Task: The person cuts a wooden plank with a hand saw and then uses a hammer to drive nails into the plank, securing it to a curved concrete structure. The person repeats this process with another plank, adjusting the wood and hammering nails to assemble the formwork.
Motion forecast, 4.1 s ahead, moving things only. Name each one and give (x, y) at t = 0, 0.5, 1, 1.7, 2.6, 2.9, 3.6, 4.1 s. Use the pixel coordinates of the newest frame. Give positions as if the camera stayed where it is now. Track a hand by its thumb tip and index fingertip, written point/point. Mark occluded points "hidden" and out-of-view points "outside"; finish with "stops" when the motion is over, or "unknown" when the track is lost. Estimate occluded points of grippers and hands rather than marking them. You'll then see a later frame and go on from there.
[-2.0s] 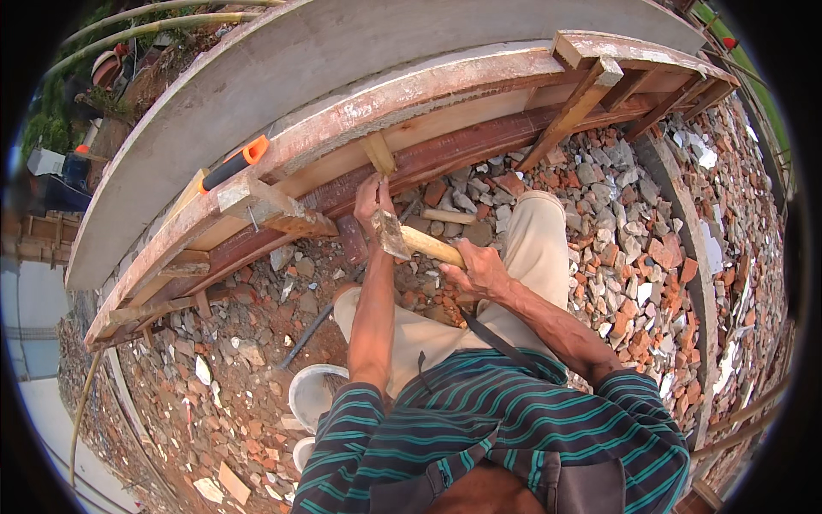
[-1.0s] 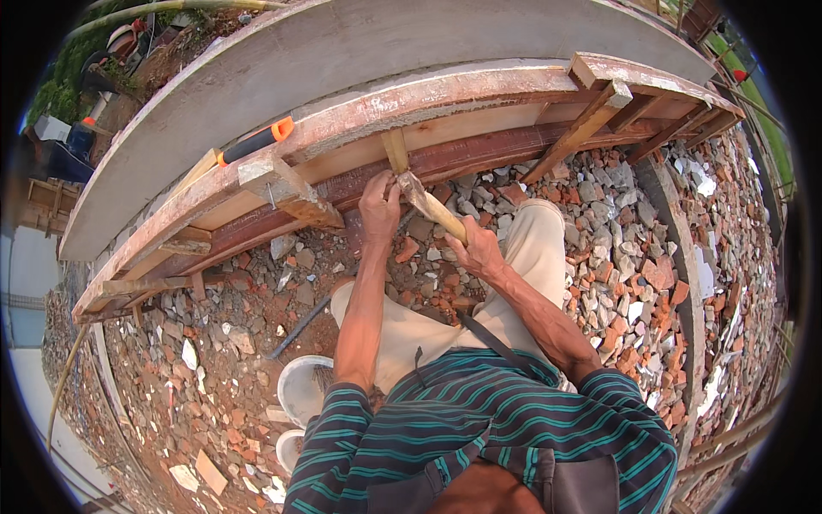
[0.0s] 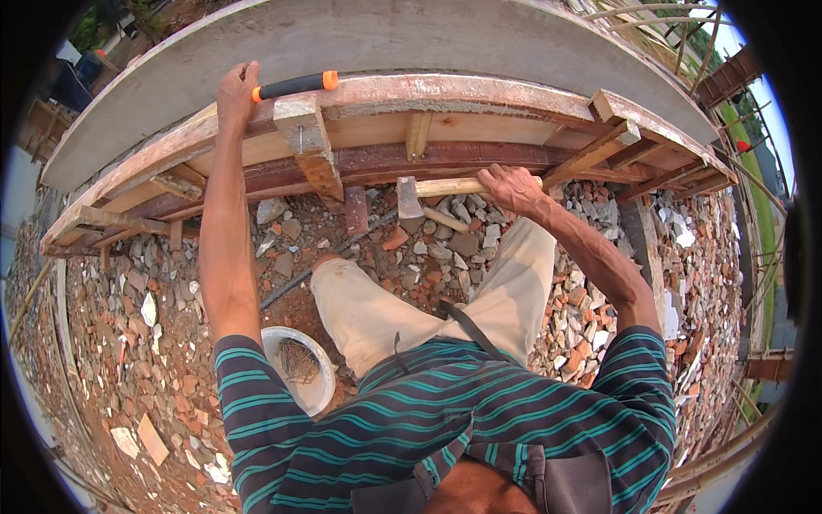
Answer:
wooden-handled hammer: (443, 189) (505, 206) (471, 215) (480, 184) (533, 224) (455, 188) (437, 186) (465, 64)
left hand: (256, 63)/(253, 70) (266, 70)/(259, 83) (271, 74)/(262, 84) (270, 83)/(262, 89) (270, 80)/(261, 90) (270, 83)/(262, 91) (262, 82)/(256, 88) (258, 83)/(253, 89)
right hand: (482, 196)/(486, 179) (470, 207)/(483, 194) (467, 211)/(481, 200) (469, 210)/(483, 195) (477, 211)/(490, 200) (462, 207)/(477, 200) (453, 211)/(468, 208) (456, 100)/(466, 105)

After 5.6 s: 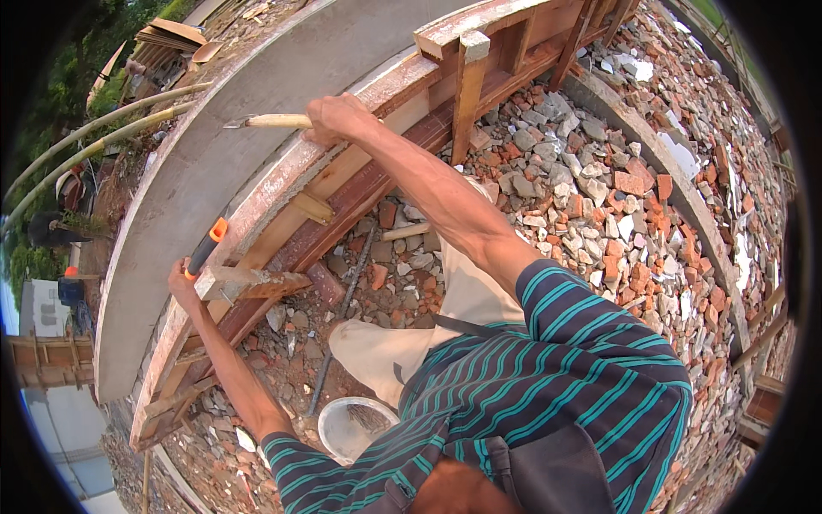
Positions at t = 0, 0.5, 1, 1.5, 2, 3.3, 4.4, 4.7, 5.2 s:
wooden-handled hammer: (283, 122) (292, 117) (303, 122) (312, 113) (297, 121) hidden hidden hidden hidden
wooden plank with bark edge: (170, 304) (170, 304) (174, 312) (181, 311) (147, 293) (145, 323) (490, 76) (486, 62) (494, 70)
left hand: (188, 260)/(188, 257) (188, 255)/(188, 256) (177, 296)/(171, 286) (207, 293)/(197, 273) (131, 260)/(124, 273) unknown
right hand: (311, 140)/(322, 129) (316, 130)/(334, 116) (321, 130)/(337, 117) (334, 129)/(343, 110) (319, 132)/(336, 118) (314, 326)/(265, 273) (466, 110)/(479, 100) (464, 106)/(473, 92) (443, 127)/(447, 113)

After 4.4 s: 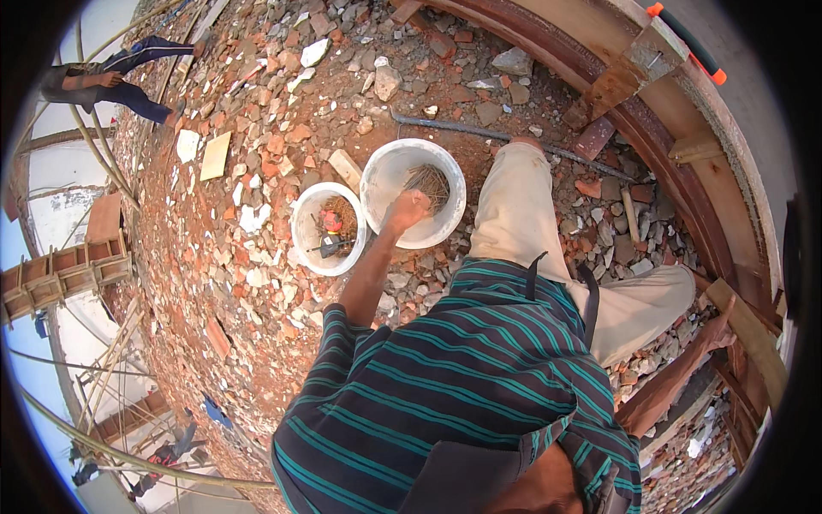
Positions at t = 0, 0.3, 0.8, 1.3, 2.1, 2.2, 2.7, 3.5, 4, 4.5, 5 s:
wooden plank with bark edge: (750, 337) (758, 334) (760, 360) (765, 329) (774, 322) (776, 324) hidden hidden hidden hidden hidden
dark pencil: hidden hidden hidden (455, 113) hidden hidden hidden (722, 264) (721, 243) (744, 250) (736, 230)
left hand: (425, 199)/(423, 200) (367, 226)/(364, 221) (343, 234)/(337, 234) (446, 76)/(440, 91) unknown
right hand: (729, 300)/(731, 310) (729, 295)/(735, 304) (733, 293)/(739, 297) (731, 281)/(739, 282) (729, 265)/(731, 272) (732, 273)/(732, 281) unknown

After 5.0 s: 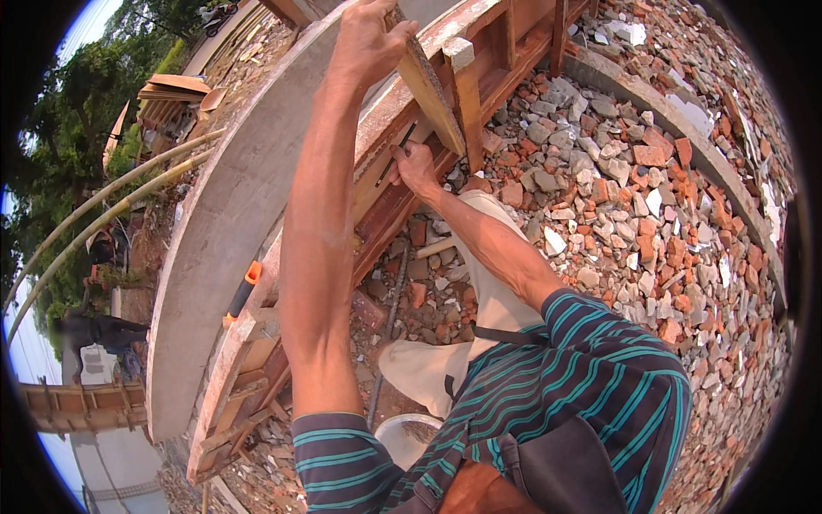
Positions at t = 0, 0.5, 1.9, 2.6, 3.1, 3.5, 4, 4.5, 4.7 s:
wooden plank with bark edge: (425, 85) (424, 73) (430, 71) (440, 220) (436, 238) (407, 253) (349, 375) (322, 449) (310, 429)
dark pencil: (397, 152) (405, 130) (380, 172) hidden hidden hidden (378, 282) (397, 431) hidden
left hand: (407, 23)/outside (413, 23)/outside (407, 27)/outside (428, 276)/(432, 256) (436, 337)/(433, 326) (443, 339)/(385, 311) (401, 392)/(359, 392) (373, 445)/(345, 454) (365, 427)/(342, 433)
right hand: (396, 145)/(392, 153) (405, 128)/(396, 126) (381, 166)/(386, 173) (464, 175)/(442, 187) (452, 192)/(425, 202) (423, 254)/(403, 253) (400, 298)/(380, 284) (405, 429)/(394, 425) (289, 332)/(254, 330)

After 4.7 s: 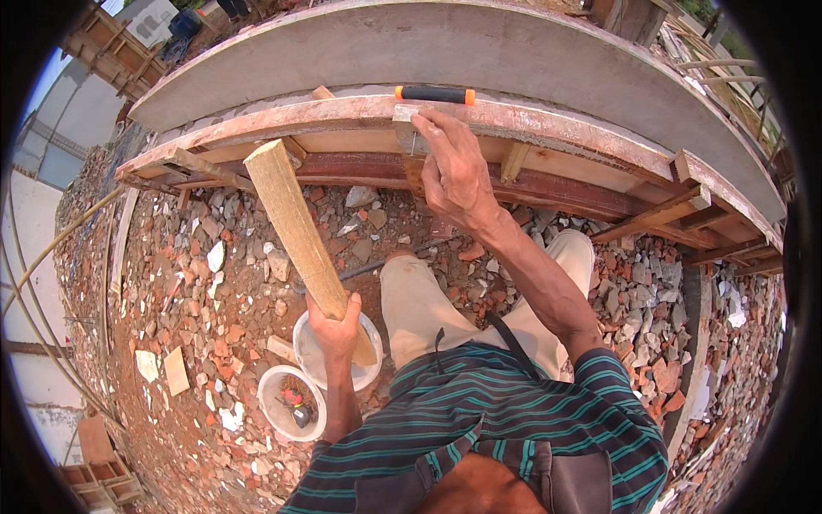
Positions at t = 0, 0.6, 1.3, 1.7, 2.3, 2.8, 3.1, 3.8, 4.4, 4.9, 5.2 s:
wooden plank with bark edge: (306, 244) (395, 161) (540, 105) (547, 113) (529, 91) (530, 109) (530, 121) (534, 135) stops
hand saw with orange and black handle: (434, 94) (494, 44) (635, 178) (619, 172) (621, 167) (577, 167) (585, 158) (609, 138) (594, 133) (572, 108) (598, 149)
left hand: (355, 297)/(328, 279) (430, 204)/(419, 184) (575, 111)/(554, 101) (577, 152)/(556, 148) (505, 106)/(490, 78) (512, 88)/(487, 98) (514, 95)/(495, 113) (511, 112)/(497, 123) (513, 115)/(497, 127) stops
right hand: (432, 163)/(416, 125) (515, 70)/(527, 73) (606, 250)/(609, 252) (598, 247)/(599, 249) (591, 239)/(597, 238) (572, 250)/(580, 244) (602, 252)/(606, 248) (656, 232)/(658, 190) (651, 218)/(647, 187) (617, 179)/(617, 158) (658, 255)/(658, 213)

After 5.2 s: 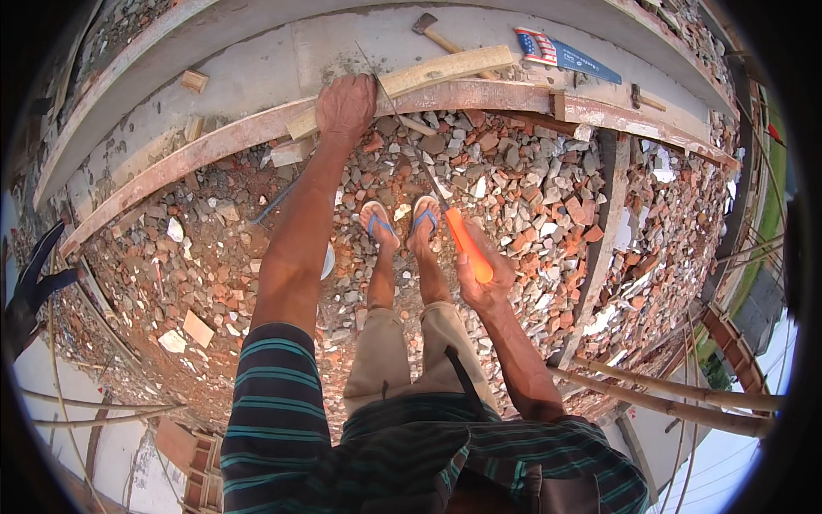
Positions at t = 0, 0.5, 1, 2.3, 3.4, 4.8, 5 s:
wooden plank with bark edge: (401, 81) (405, 84) (401, 82) (401, 102) stops
hand saw with orange and black handle: (429, 172) (410, 128) (429, 185) (389, 181) (355, 158) (382, 131) (388, 155)
left hand: (371, 84)/(362, 88) (375, 85)/(367, 85) (374, 79)/(364, 82) (356, 131)/(348, 102) (359, 128)/(346, 101) (361, 119)/(343, 93) (358, 128)/(342, 103)
right hand: (456, 263)/(467, 229) (434, 213)/(446, 181) (455, 268)/(468, 233) (412, 264)/(431, 225) (377, 230)/(385, 193) (401, 192)/(409, 165) (405, 212)/(415, 181)

